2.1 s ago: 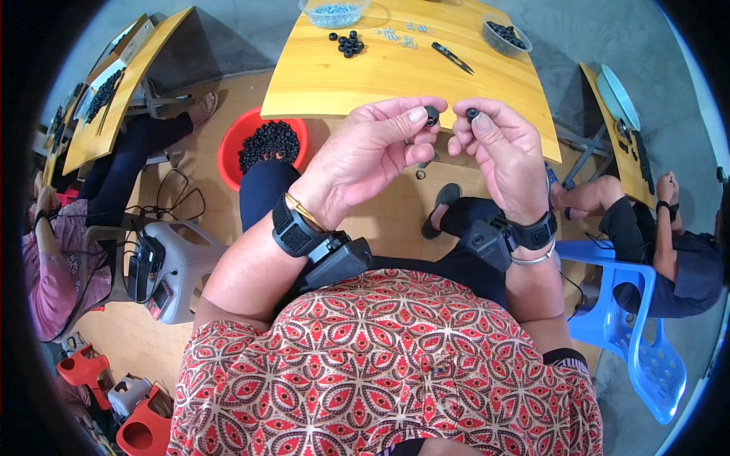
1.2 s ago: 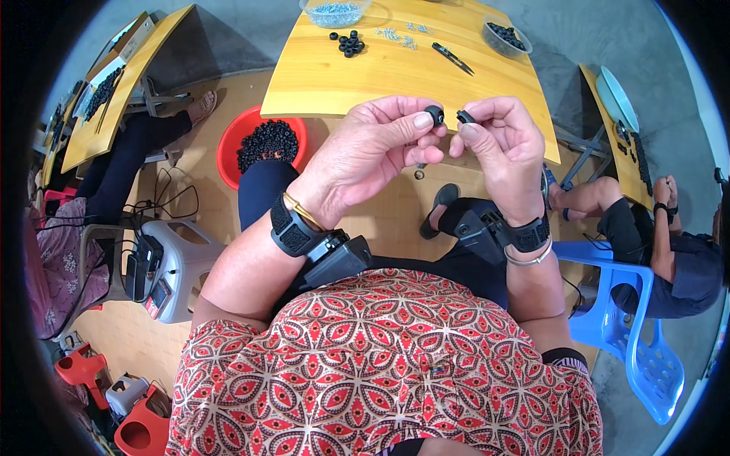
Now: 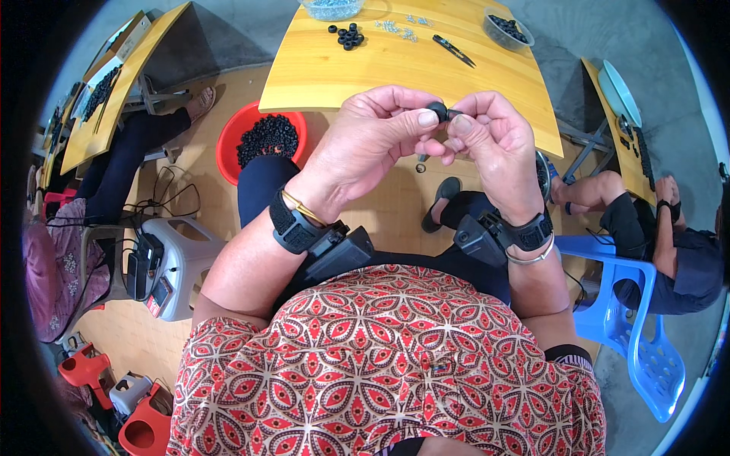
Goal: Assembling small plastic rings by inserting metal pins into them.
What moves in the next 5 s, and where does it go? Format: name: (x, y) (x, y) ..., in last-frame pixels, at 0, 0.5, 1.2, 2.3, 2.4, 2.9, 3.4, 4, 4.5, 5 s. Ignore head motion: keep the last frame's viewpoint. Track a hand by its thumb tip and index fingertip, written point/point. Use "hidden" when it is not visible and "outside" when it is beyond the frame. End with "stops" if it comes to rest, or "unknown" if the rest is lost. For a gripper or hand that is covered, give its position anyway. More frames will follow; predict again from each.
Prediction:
black plastic ring: (437, 112) (438, 117) (441, 117) (446, 110) (443, 108) (446, 118) (458, 128) (481, 147) (478, 140) (482, 134)
small black plastic insert: (455, 114) (451, 122) (451, 125) (453, 122) (447, 122) (448, 134) hidden hidden hidden hidden
left hand: (426, 111)/(437, 100) (427, 112)/(440, 110) (430, 112)/(445, 109) (438, 110)/(452, 98) (434, 107)/(450, 95) (435, 114)/(448, 82) (449, 125)/(458, 86) (509, 210)/(509, 85) (525, 156)/(511, 135) (502, 118)/(494, 105)
right hand: (457, 114)/(453, 110) (448, 128)/(455, 121) (451, 127)/(455, 126) (447, 128)/(458, 124) (445, 129)/(456, 122) (443, 149)/(432, 89) (456, 150)/(438, 112) (448, 167)/(462, 129) (448, 151)/(456, 134) (462, 134)/(465, 115)

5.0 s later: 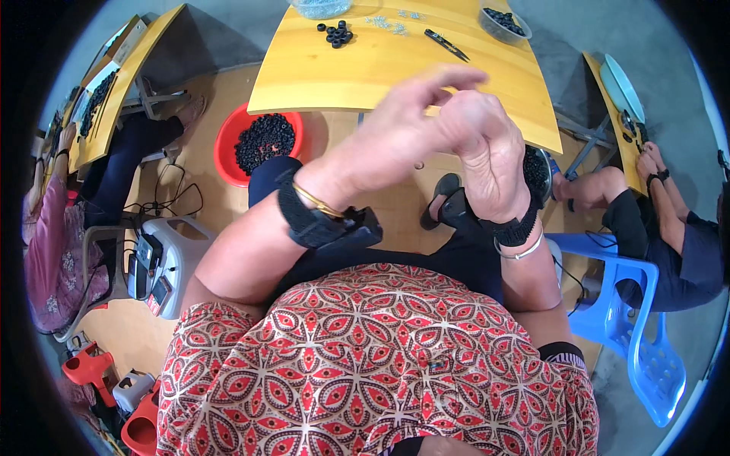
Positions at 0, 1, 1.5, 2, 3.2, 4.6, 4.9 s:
black plastic ring: (468, 131) (476, 117) (483, 131) (475, 125) (462, 109) stops
left hand: (488, 113)/(481, 99) (461, 100)/(471, 119) (523, 178)/(519, 110) (522, 130)/(499, 126) (443, 89)/(464, 106) (441, 92)/(456, 112) (440, 90)/(455, 114)
right hand: (446, 131)/(450, 111) (452, 124)/(459, 93) (450, 142)/(463, 122) (455, 143)/(456, 125) (472, 116)/(484, 103) (479, 118)/(478, 114) (481, 115)/(480, 114)

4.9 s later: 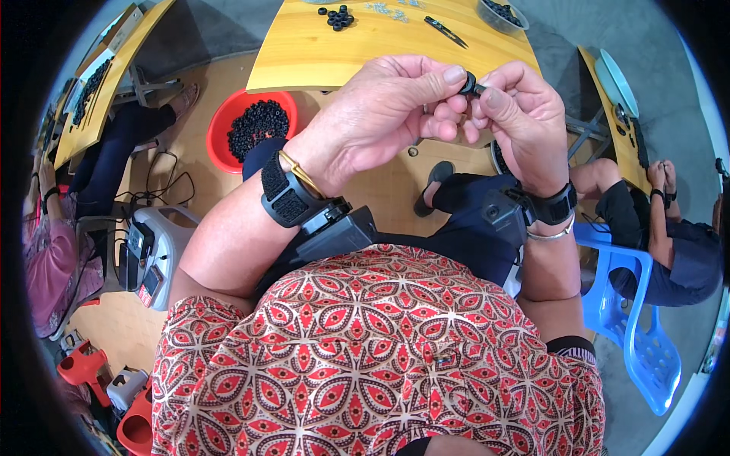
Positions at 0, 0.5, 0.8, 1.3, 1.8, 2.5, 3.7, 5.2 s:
black plastic ring: (467, 83) (471, 95) (475, 104) (478, 108) (476, 108) (449, 97) (451, 96) (464, 84)
small black plastic insert: (479, 89) (483, 100) (486, 109) (487, 113) (487, 113) (461, 102) hidden hidden
left hand: (450, 63)/(463, 87) (456, 71)/(465, 96) (459, 82)/(467, 103) (467, 84)/(472, 104) (464, 86)/(470, 108) (436, 80)/(446, 96) (449, 91)/(460, 113) (429, 101)/(440, 71)
right hand: (488, 89)/(487, 89) (487, 104)/(486, 99) (489, 113)/(486, 110) (507, 105)/(503, 122) (503, 108)/(498, 120) (461, 104)/(469, 105) (443, 111)/(447, 87) (467, 97)/(447, 71)

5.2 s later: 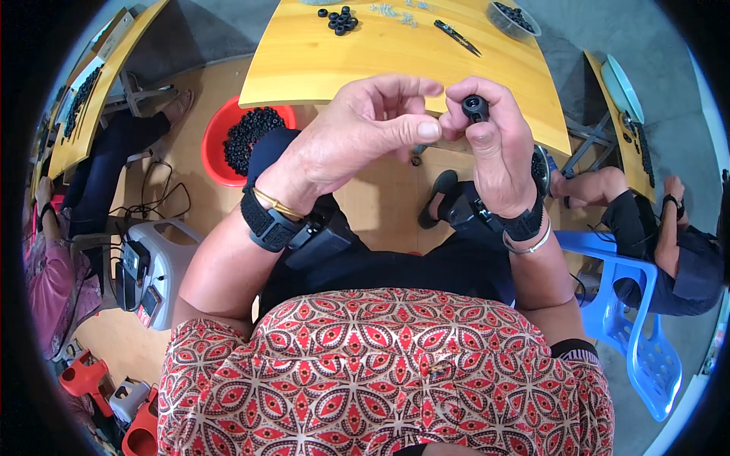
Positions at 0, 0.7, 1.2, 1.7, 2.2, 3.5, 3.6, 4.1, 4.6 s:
black plastic ring: (474, 107) (477, 112) (471, 110) (470, 113) (491, 102) (458, 107) stops
small black plastic insert: hidden (491, 124) (486, 117) hidden hidden hidden hidden hidden (472, 111)
left hand: (438, 128)/(445, 89) (455, 104)/(474, 89) (464, 123)/(461, 106) (458, 129)/(458, 106) (466, 104)/(472, 77) (451, 103)/(459, 126) (450, 102)/(459, 125) (450, 93)/(455, 114) (444, 92)/(453, 110)
right hand: (479, 125)/(455, 90) (526, 114)/(445, 101) (514, 104)/(440, 104) (489, 117)/(442, 108) (494, 114)/(469, 91) (445, 123)/(441, 97) (450, 122)/(447, 96) (452, 120)/(448, 81) (455, 118)/(471, 113)

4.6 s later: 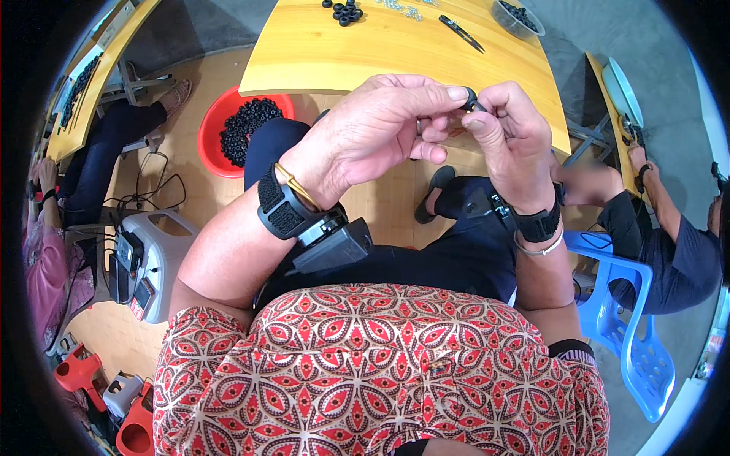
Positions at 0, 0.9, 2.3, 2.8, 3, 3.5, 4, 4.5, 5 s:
black plastic ring: (468, 98) (470, 98) (460, 105) (483, 112) (482, 119) (473, 124) (490, 112) (467, 98) (463, 96)
small black plastic insert: (479, 107) (476, 110) hidden hidden hidden hidden hidden (477, 95) (475, 93)
left hand: (454, 87)/(462, 106) (462, 94)/(474, 110) (459, 104)/(472, 123) (508, 176)/(489, 67) (514, 185)/(515, 95) (522, 166)/(498, 130) (475, 94)/(481, 87) (450, 86)/(472, 90) (451, 86)/(464, 85)
right hand: (462, 113)/(479, 109) (478, 113)/(474, 116) (456, 120)/(450, 95) (468, 127)/(471, 92) (458, 135)/(467, 103) (450, 143)/(457, 117) (480, 129)/(472, 96) (518, 95)/(483, 82) (479, 99)/(476, 88)

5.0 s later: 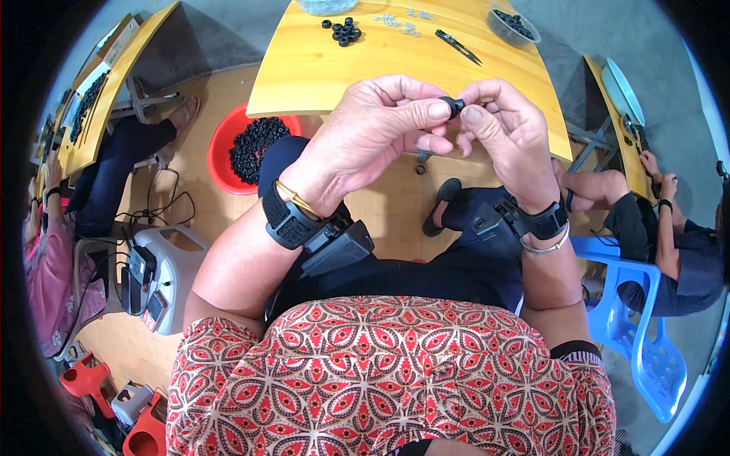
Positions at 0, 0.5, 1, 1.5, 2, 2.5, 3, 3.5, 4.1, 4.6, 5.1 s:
black plastic ring: (448, 108) (454, 107) (454, 94) (492, 99) (549, 48) hidden hidden hidden hidden hidden hidden
small black plastic insert: (460, 104) (464, 103) (467, 90) (501, 97) hidden hidden hidden hidden hidden hidden hidden
black thread snips: (459, 47) (459, 47) (459, 47) (459, 47) (459, 47) (459, 47) (479, 55) (488, 53) (494, 66) (474, 30) (474, 30)
left hand: (435, 100)/(448, 97) (437, 93)/(454, 112) (434, 85)/(452, 100) (485, 95)/(491, 108) (431, 75)/(438, 81) (422, 85)/(436, 90) (427, 85)/(443, 92) (431, 87)/(447, 95) (434, 91)/(448, 98) (443, 98)/(455, 113) (434, 106)/(447, 117)
right hand: (464, 110)/(461, 99) (464, 106)/(465, 99) (486, 87)/(469, 91) (498, 104)/(495, 95) (554, 47)/(554, 48) (490, 33)/(490, 35) (479, 51)/(482, 49) (486, 36)/(496, 38) (479, 52)/(482, 55) (409, 63)/(382, 48) (487, 1)/outside

